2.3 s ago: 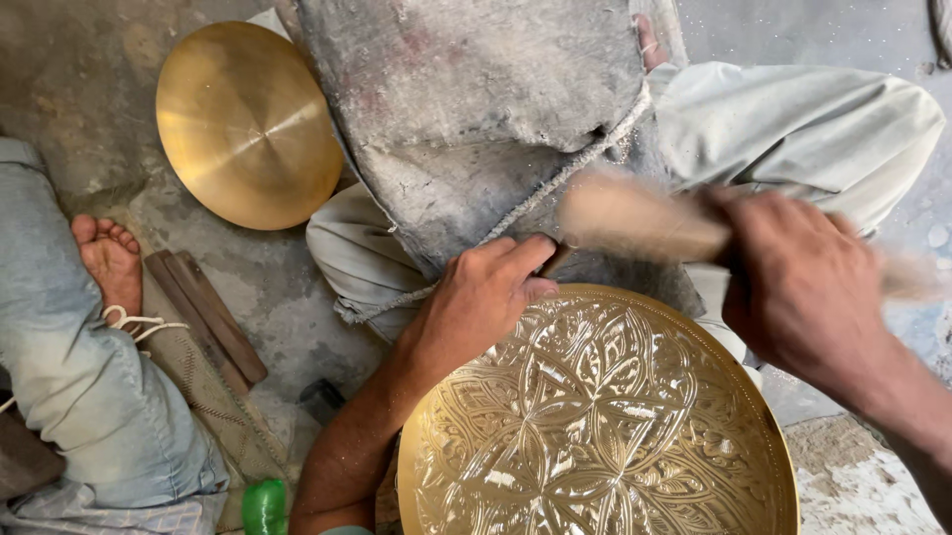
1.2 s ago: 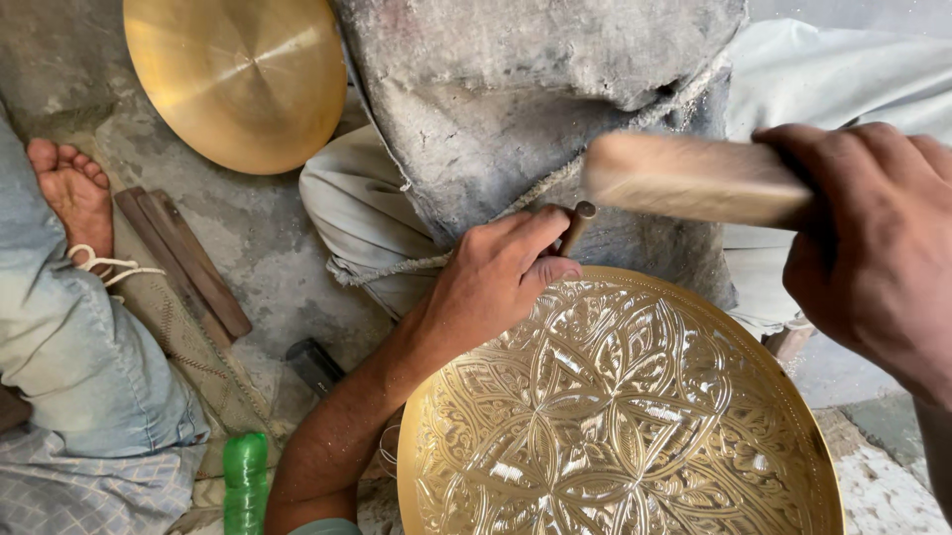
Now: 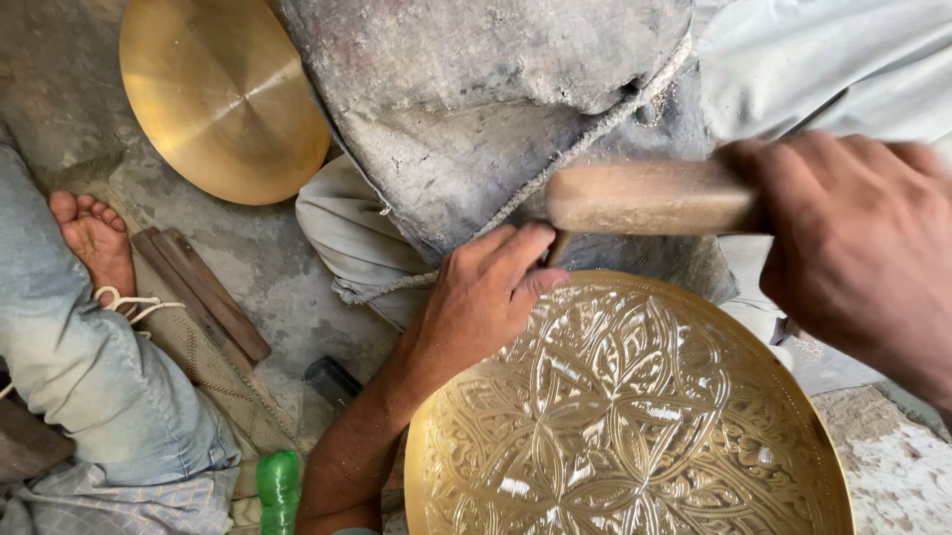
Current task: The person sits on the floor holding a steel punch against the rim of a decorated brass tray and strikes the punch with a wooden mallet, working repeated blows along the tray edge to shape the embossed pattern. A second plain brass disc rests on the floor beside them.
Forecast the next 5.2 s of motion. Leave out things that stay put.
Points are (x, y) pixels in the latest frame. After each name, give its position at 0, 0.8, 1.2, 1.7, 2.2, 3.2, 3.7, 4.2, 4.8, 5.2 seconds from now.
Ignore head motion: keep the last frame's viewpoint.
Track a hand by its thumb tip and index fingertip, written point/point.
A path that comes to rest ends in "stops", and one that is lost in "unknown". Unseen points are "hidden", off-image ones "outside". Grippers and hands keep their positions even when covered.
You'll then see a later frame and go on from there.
wooden mallet: (736, 198) (753, 196) (745, 229) (809, 205) (809, 205) outside (943, 192) outside (913, 204) outside
steel punch: (555, 253) (558, 251) (556, 263) outside (485, 321) (703, 245) (698, 237) (691, 237) (685, 241) (670, 239)
decorated brass tray: (622, 458) (622, 458) (622, 458) (632, 466) (625, 477) stops
left hand: (568, 275)/(550, 243) (566, 281)/(554, 245) (564, 290)/(554, 263) (397, 532)/(340, 512) (521, 358)/(483, 317) (702, 278)/(725, 232) (682, 269)/(700, 231) (674, 269)/(691, 234) (665, 272)/(675, 233) (656, 269)/(673, 225)
right hand: (790, 201)/(750, 157) (789, 224)/(775, 146) (792, 250)/(776, 186) (855, 402)/(743, 391) outside outside outside (930, 235)/outside (884, 248)/(927, 182) (870, 258)/(896, 195)

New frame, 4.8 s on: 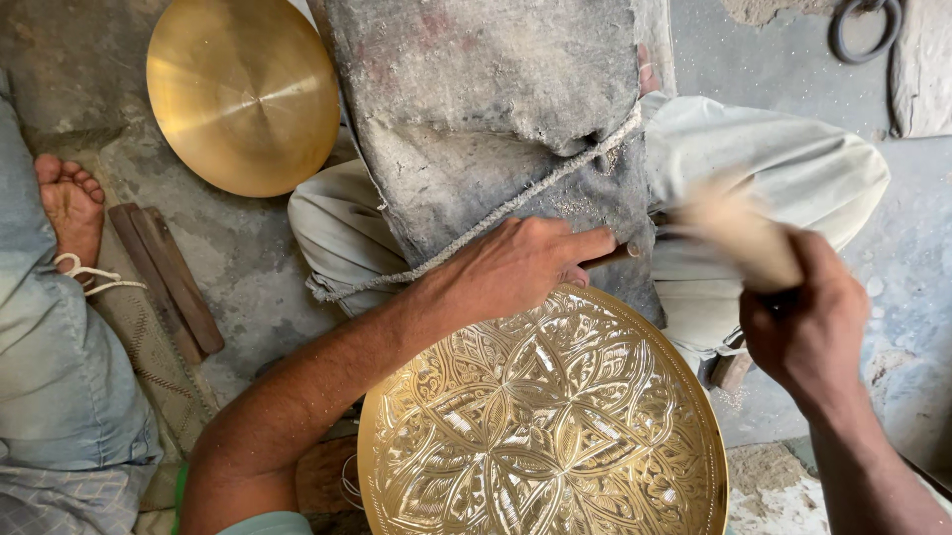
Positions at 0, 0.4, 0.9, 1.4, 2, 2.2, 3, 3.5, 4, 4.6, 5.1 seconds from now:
wooden mallet: (766, 260) (796, 242) (739, 268) (763, 262) (721, 254) (718, 253) (724, 249) (700, 250) (716, 232) (705, 246) (670, 254)
steel punch: (604, 259) (595, 258) (583, 260) (572, 253) (563, 253) (559, 253) (540, 252) (533, 255) (528, 252) (519, 248) (512, 252)
left hand: (588, 281)/(597, 252) (582, 279)/(597, 247) (571, 284)/(579, 252) (566, 281)/(574, 243) (553, 268)/(571, 237) (544, 265)/(566, 241) (535, 276)/(544, 239) (527, 272)/(538, 239) (522, 276)/(524, 242) (519, 272)/(517, 240) (508, 269)/(507, 249)
right hand: (742, 286)/(767, 241) (732, 292)/(749, 248) (743, 289)/(762, 241) (737, 284)/(754, 237) (719, 282)/(725, 228) (726, 279)/(725, 223) (700, 280)/(733, 220) (707, 283)/(718, 223) (701, 277)/(707, 227) (702, 275)/(699, 220) (696, 278)/(695, 220)

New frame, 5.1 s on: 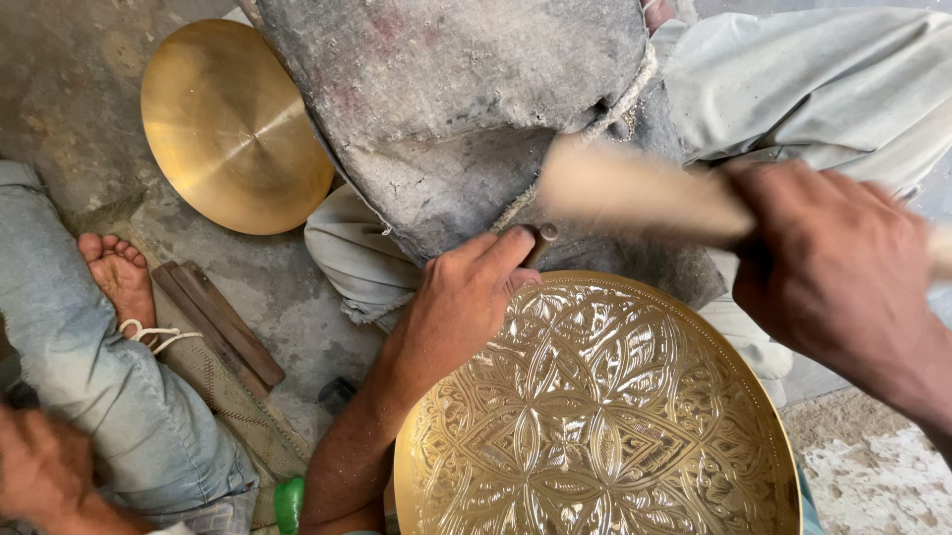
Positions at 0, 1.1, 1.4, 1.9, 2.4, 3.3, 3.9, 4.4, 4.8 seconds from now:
wooden mallet: (721, 210) (757, 281) (879, 357) outside outside outside (867, 232) (886, 231) (856, 236)
steel punch: (534, 251) (385, 432) (505, 272) (694, 234) (685, 241) (681, 241) (674, 244) (666, 238) (660, 243)
decorated brass tray: (595, 452) (593, 484) (642, 496) (642, 454) stops
left hand: (534, 270)/(528, 248) (417, 429)/(384, 402) (520, 278)/(516, 260) (696, 268)/(716, 195) (675, 269)/(713, 224) (670, 278)/(678, 233) (661, 272)/(668, 237) (656, 272)/(663, 232) (646, 274)/(651, 239)
right hand: (759, 236)/(748, 168) (730, 360)/(694, 298) (838, 431)/(824, 358) (901, 310)/outside (877, 260)/(951, 194) (876, 261)/(916, 192) (855, 260)/(880, 188) (835, 266)/(868, 206) (844, 264)/(864, 194)

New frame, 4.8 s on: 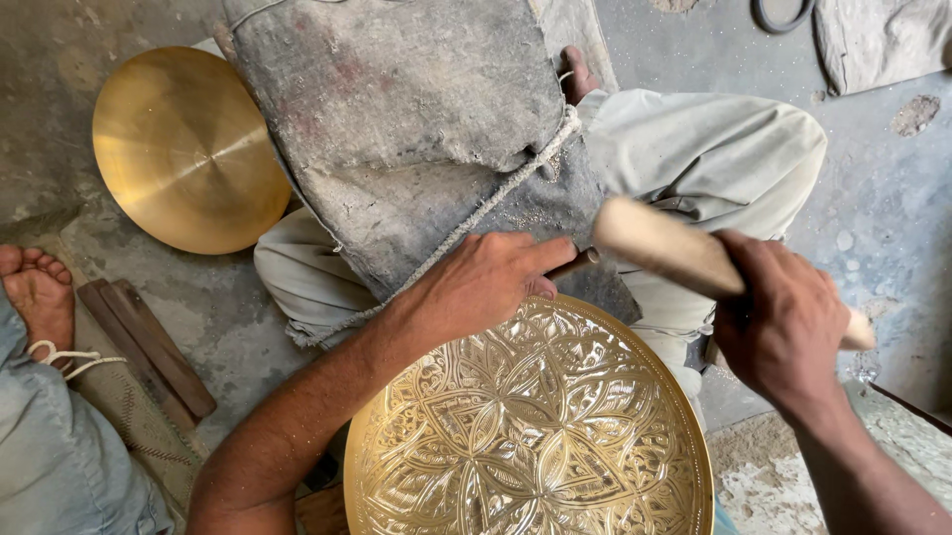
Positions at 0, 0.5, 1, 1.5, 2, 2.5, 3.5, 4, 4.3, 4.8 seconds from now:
wooden mallet: (721, 270) (714, 258) (701, 257) (693, 255) (699, 249) (690, 247) (686, 261) (688, 250) (674, 269) (661, 259)
steel punch: (567, 267) (550, 265) (537, 267) (526, 267) (523, 264) (520, 264) (509, 270) (504, 272) (499, 270) (489, 274)
left hand: (556, 294)/(559, 264) (541, 287)/(553, 256) (532, 286)/(539, 252) (524, 286)/(528, 253) (524, 284)/(529, 256) (515, 283)/(521, 252) (499, 287)/(508, 256) (495, 292)/(505, 258) (490, 287)/(494, 261) (487, 293)/(490, 261)
right hand: (714, 294)/(725, 237) (744, 293)/(728, 226) (729, 293)/(721, 224) (720, 286)/(709, 228) (719, 281)/(716, 222) (701, 278)/(703, 215) (688, 274)/(674, 224) (685, 283)/(678, 226) (689, 281)/(679, 221) (677, 281)/(669, 224)

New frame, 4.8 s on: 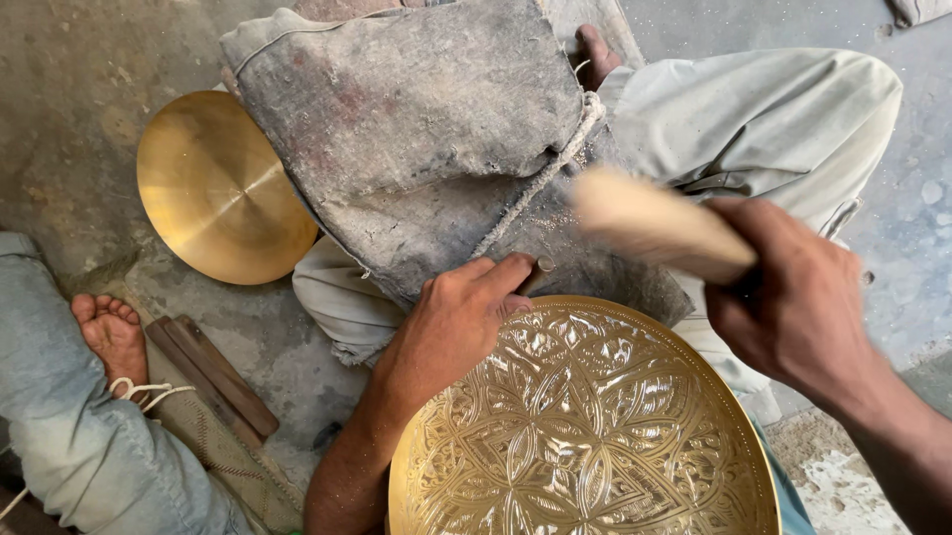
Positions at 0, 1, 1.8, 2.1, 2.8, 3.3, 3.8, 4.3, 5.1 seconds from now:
wooden mallet: (714, 248) (700, 275) (900, 247) (873, 263) (870, 414) (845, 238) (822, 229) (836, 234) (752, 245)
steel punch: (527, 281) (300, 510) (633, 211) (642, 163) (606, 253) (626, 275) (613, 283) (615, 282) (589, 277)
decorated brass tray: (583, 465) (566, 482) (594, 414) (594, 414) (639, 517) (630, 467) stops
left hand: (526, 300)/(526, 267) (345, 499)/(293, 483) (638, 244)/(637, 195) (647, 194)/(655, 126) (617, 289)/(606, 240) (630, 301)/(627, 252) (604, 290)/(619, 266) (604, 299)/(617, 267) (570, 292)/(592, 266)
right hand: (735, 271)/(721, 209) (685, 334)/(660, 298) (829, 328)/(845, 255) (824, 333)/(822, 274) (879, 503)/(828, 431) (806, 314)/(827, 264) (784, 275)/(800, 251) (794, 276)/(798, 235) (790, 256)/(775, 198)

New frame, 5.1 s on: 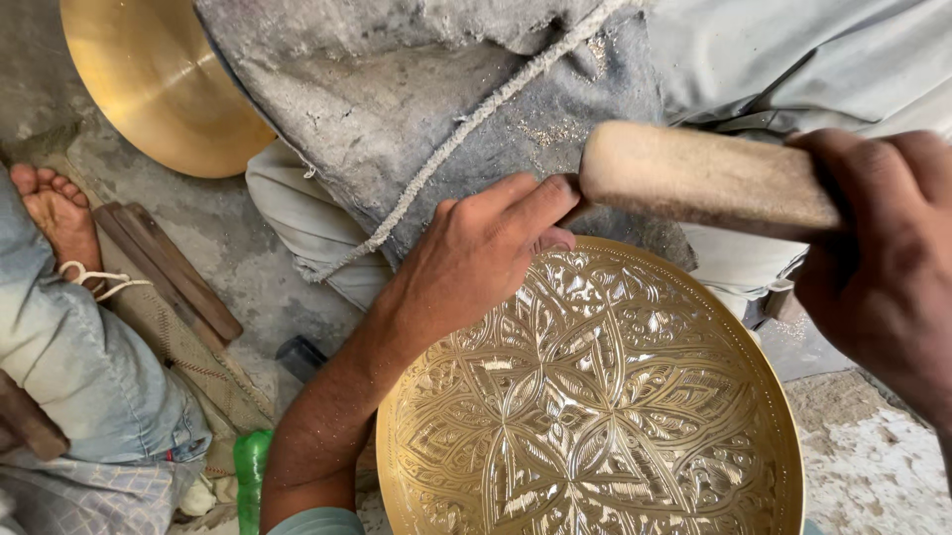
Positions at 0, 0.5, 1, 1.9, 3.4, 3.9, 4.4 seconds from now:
wooden mallet: (788, 193) (775, 162) (776, 163) (770, 165) (807, 103) (745, 95) (767, 108)
steel punch: (571, 210) (551, 208) (563, 200) (552, 198) (498, 182) (491, 182) (552, 184)
left hand: (545, 226)/(577, 195) (552, 224)/(563, 186) (552, 227)/(555, 188) (533, 211)/(542, 183) (521, 208)/(494, 186) (519, 205)/(487, 187) (548, 198)/(548, 174)
right hand: (835, 214)/(842, 129) (819, 199)/(847, 86) (818, 190)/(804, 100) (775, 204)/(765, 124) (810, 202)/(776, 103) (835, 122)/(763, 22) (824, 126)/(763, 31)

